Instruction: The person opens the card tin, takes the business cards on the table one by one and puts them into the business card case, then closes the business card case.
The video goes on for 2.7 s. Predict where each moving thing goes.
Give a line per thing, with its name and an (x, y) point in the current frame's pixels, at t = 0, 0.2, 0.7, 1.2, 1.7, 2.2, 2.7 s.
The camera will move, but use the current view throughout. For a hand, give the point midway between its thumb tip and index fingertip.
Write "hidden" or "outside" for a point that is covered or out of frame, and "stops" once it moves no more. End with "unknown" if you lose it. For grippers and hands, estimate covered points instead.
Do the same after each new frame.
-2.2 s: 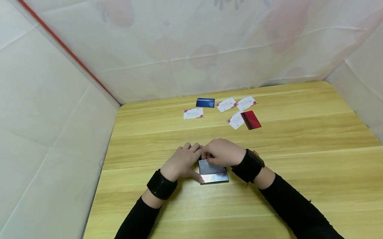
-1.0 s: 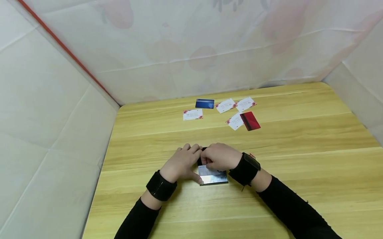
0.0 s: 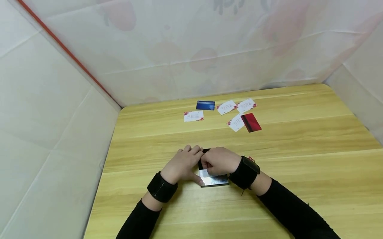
right hand: (212, 172) (211, 172) (211, 173) (212, 173) (211, 173) (212, 161) (225, 136)

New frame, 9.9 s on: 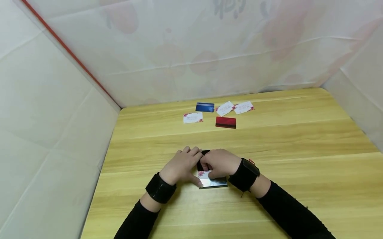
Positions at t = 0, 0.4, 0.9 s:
right hand: (213, 175) (212, 175) (206, 145)

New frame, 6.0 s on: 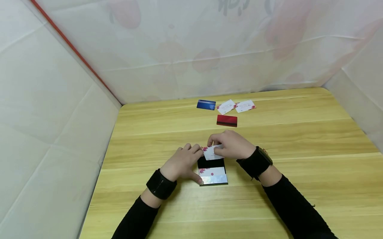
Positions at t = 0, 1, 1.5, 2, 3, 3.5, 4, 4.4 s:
white floral business card: (213, 153) (212, 166) (211, 169) (211, 168) (210, 174) stops
right hand: (215, 150) (215, 162) (214, 164) (213, 163) (215, 172) (215, 172) (213, 173) (216, 155)

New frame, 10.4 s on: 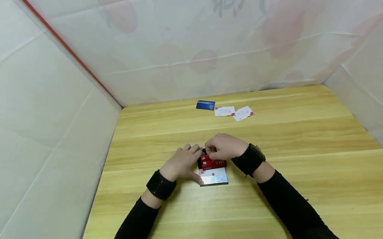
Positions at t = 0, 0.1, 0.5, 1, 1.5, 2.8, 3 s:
red VIP card: (214, 162) (213, 164) (211, 165) (211, 170) stops
right hand: (214, 157) (214, 157) (211, 160) (212, 166) (211, 171) (210, 166) (213, 145)

